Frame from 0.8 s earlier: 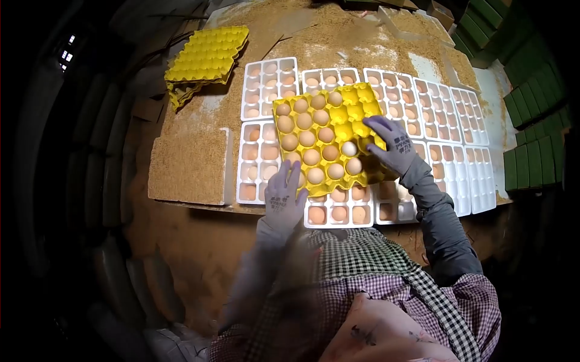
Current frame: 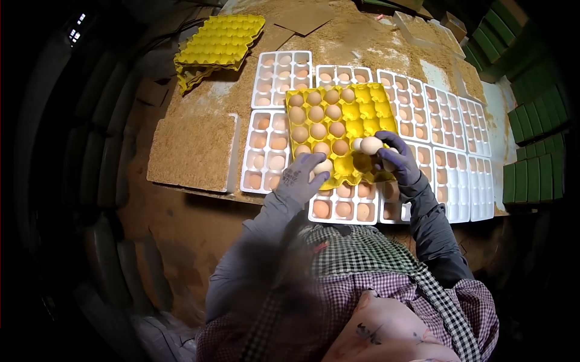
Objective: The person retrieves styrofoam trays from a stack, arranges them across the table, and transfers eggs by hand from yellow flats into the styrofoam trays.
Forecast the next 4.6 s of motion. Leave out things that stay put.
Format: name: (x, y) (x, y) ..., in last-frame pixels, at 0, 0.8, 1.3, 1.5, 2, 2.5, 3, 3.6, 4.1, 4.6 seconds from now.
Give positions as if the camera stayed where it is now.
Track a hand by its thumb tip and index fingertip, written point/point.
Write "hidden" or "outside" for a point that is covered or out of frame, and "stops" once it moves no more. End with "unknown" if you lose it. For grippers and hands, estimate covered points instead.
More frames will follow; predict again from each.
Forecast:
handful of eggs: (320, 168) (436, 154) (487, 172) (493, 171) hidden hidden hidden hidden hidden hidden
handful of eggs: (375, 148) (494, 146) (497, 170) hidden hidden hidden hidden hidden hidden hidden
handful of brown eggs: (320, 140) (320, 140) (320, 140) (320, 140) (320, 140) (320, 140) (310, 125) (305, 106) (437, 184) (451, 171)
handful of brown eggs: hidden hidden hidden hidden (328, 112) (328, 112) (334, 120) (327, 99) (495, 196) (468, 179)
left hand: (323, 179)/(323, 157) (435, 164)/(430, 145) (485, 185)/(488, 175) (491, 180)/(494, 168) (477, 207)/(479, 201) (354, 143)/(337, 137) (320, 134)/(322, 121) (315, 126)/(317, 106) (446, 196)/(448, 174) (460, 185)/(464, 173)
right hand: (381, 153)/(374, 139) (488, 150)/(492, 144) (493, 175)/(493, 167) (500, 181)/(499, 175) (493, 144)/(488, 137) (358, 102)/(345, 92) (338, 136)/(332, 124) (331, 115)/(329, 100) (491, 198)/(497, 193) (469, 187)/(472, 173)

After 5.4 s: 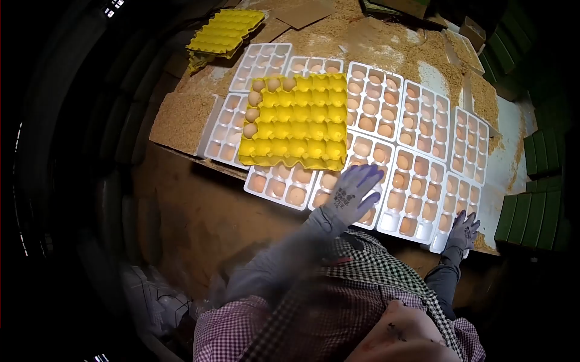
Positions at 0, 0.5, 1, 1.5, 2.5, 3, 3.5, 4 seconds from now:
handful of brown eggs: (281, 83) (285, 84) (276, 74) (289, 65) (439, 227) hidden hidden hidden
handful of brown eggs: (252, 115) (247, 121) (240, 106) (234, 95) (360, 219) (341, 209) (426, 214) (457, 288)
left hand: (376, 197)/(380, 173) (248, 125)/(240, 123) (241, 105)/(239, 98) (231, 92)/(237, 91) (359, 226)/(363, 206) (339, 215)/(343, 204) (345, 216)/(346, 198) (436, 257)/(455, 249)
right hand: (463, 213)/(474, 215) (294, 94)/(285, 85) (265, 77)/(266, 65) (278, 63)/(278, 57) (426, 234)/(437, 225) (371, 211)/(369, 196) (424, 218)/(422, 199) (462, 293)/(461, 282)

